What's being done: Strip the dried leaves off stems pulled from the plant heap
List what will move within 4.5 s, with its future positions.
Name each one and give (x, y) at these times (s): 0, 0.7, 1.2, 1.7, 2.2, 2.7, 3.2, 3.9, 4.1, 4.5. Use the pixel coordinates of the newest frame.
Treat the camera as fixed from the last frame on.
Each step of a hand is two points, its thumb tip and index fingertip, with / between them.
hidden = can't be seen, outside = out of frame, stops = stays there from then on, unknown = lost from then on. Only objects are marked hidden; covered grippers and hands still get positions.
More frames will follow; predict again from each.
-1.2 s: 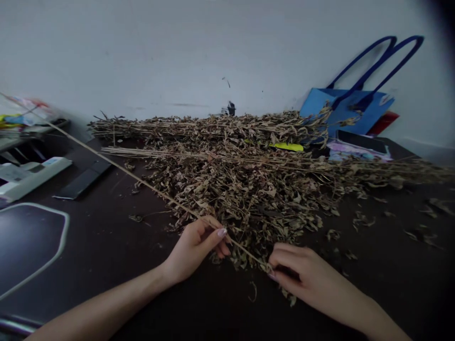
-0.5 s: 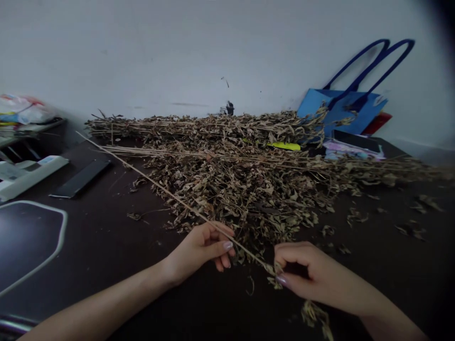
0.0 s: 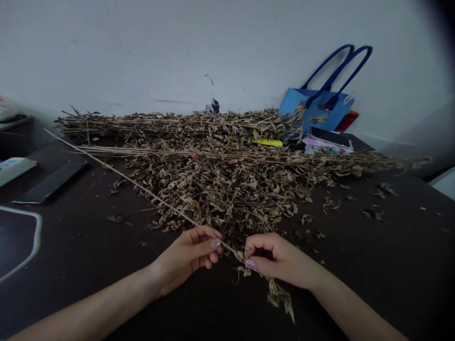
long dried plant stem: (174, 209) (174, 215) (173, 215) (166, 209) (169, 209) (168, 210) (169, 207) stops
left hand: (223, 242)/(222, 239) (227, 248)/(224, 252) (227, 251)/(227, 257) (220, 240)/(219, 248) (222, 242)/(220, 250) (222, 246)/(220, 251) (222, 246)/(219, 252) (223, 248)/(219, 253) (225, 249)/(220, 254) (223, 245)/(220, 253)
right hand: (246, 263)/(253, 269) (248, 275)/(237, 253) (238, 262)/(233, 258) (226, 242)/(224, 250) (229, 250)/(225, 250) (235, 253)/(224, 258) (232, 250)/(226, 260) (231, 253)/(225, 265) (230, 259)/(229, 269) (232, 254)/(222, 259)

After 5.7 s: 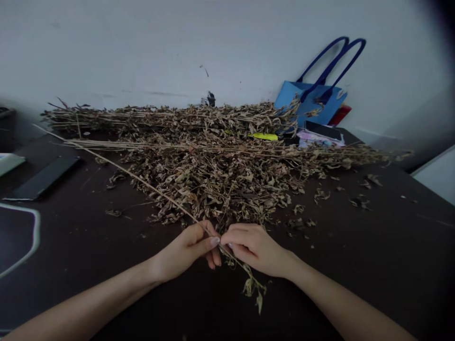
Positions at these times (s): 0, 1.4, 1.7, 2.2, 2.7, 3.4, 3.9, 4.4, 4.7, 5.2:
long dried plant stem: (164, 195) (158, 190) (155, 188) (156, 189) (156, 196) (155, 195) (156, 194) (155, 182) (153, 185) (151, 188)
left hand: (221, 237)/(218, 244) (209, 217)/(210, 225) (209, 215)/(211, 223) (209, 216)/(212, 211) (223, 237)/(222, 238) (222, 241)/(222, 240) (215, 241)/(217, 244) (223, 242)/(222, 239) (214, 221)/(219, 223) (213, 221)/(213, 232)
right hand: (230, 243)/(221, 249) (243, 211)/(237, 215) (243, 212)/(237, 220) (232, 237)/(234, 244) (231, 240)/(231, 250) (230, 242)/(233, 251) (229, 246)/(232, 256) (236, 225)/(240, 237) (229, 237)/(233, 245) (234, 223)/(231, 232)

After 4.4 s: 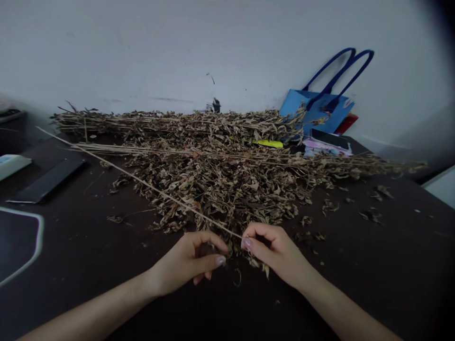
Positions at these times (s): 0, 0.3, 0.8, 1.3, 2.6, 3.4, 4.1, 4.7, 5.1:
long dried plant stem: (160, 191) (157, 195) (156, 198) (154, 196) (148, 192) stops
left hand: (228, 259)/(228, 254) (220, 235)/(225, 236) (219, 235)/(219, 247) (218, 234)/(215, 246) (218, 237)/(217, 247) (219, 238)/(217, 248) (221, 242)/(217, 252) (221, 238)/(217, 248) (221, 240)/(218, 252)
right hand: (243, 240)/(247, 253) (235, 252)/(239, 262) (241, 238)/(237, 247) (239, 263)/(223, 255) (243, 261)/(228, 259) (240, 246)/(227, 248) (234, 263)/(229, 268) (237, 254)/(233, 253) (235, 254)/(233, 266)

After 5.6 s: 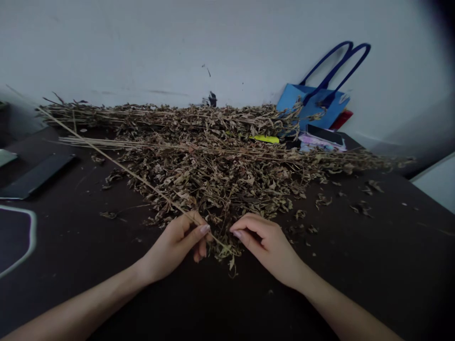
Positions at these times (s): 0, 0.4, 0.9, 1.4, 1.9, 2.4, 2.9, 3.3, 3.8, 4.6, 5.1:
long dried plant stem: (141, 180) (137, 181) (142, 183) (146, 183) (146, 183) (144, 182) (138, 179) (138, 178) (136, 175) (124, 175) (103, 180)
left hand: (211, 226)/(209, 237) (208, 220)/(206, 232) (207, 220)/(207, 231) (209, 227)/(209, 235) (210, 228)/(210, 236) (209, 221)/(207, 232) (207, 216)/(205, 229) (206, 216)/(205, 227) (205, 214)/(203, 227) (212, 225)/(209, 235) (212, 228)/(210, 240)
right hand: (238, 232)/(230, 236) (233, 241)/(229, 249) (234, 239)/(225, 247) (234, 256)/(228, 261) (235, 262)/(230, 264) (243, 226)/(234, 227) (231, 244)/(219, 242) (235, 244)/(216, 237) (244, 221)/(232, 213) (232, 244)/(217, 242) (237, 239)/(226, 243)

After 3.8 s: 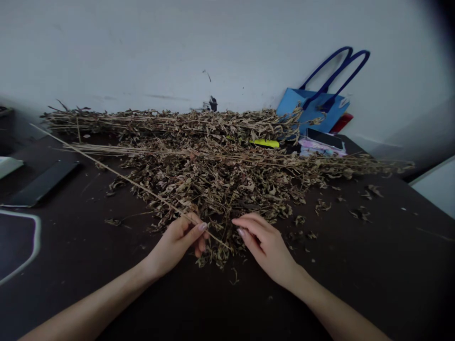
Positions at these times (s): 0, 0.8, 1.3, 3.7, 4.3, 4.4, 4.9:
long dried plant stem: (141, 187) (129, 187) (110, 192) hidden hidden hidden hidden
left hand: (207, 223)/(205, 235) (214, 235)/(211, 244) (214, 238)/(213, 249) (219, 269)/(232, 267) (212, 256)/(222, 250) (211, 255)/(222, 248) (201, 229)/(209, 228)
right hand: (245, 230)/(233, 221) (234, 252)/(219, 250) (238, 247)/(227, 250) unknown

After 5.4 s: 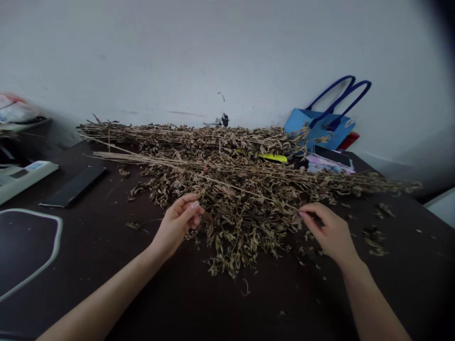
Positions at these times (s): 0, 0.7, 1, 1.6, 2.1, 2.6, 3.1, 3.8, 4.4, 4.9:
long dried plant stem: (249, 193) (245, 208) (238, 208) (229, 225) (255, 213) (259, 210) (252, 214) (254, 211) (263, 210) (259, 212)
left hand: (199, 204)/(199, 198) (203, 209)/(205, 210) (199, 204)/(203, 199) (212, 218)/(218, 216) (208, 214)/(207, 220) (170, 186)/(168, 186) (123, 165)/(132, 166) (146, 174)/(151, 177) (188, 207)/(190, 222) unknown
right hand: (302, 215)/(300, 213) (298, 219)/(293, 216) (303, 217)/(298, 214) (252, 233)/(241, 225) (274, 226)/(267, 219) (279, 222)/(273, 214) (274, 224)/(268, 217) (277, 223)/(270, 216) (281, 220)/(273, 214) (278, 223)/(271, 216)

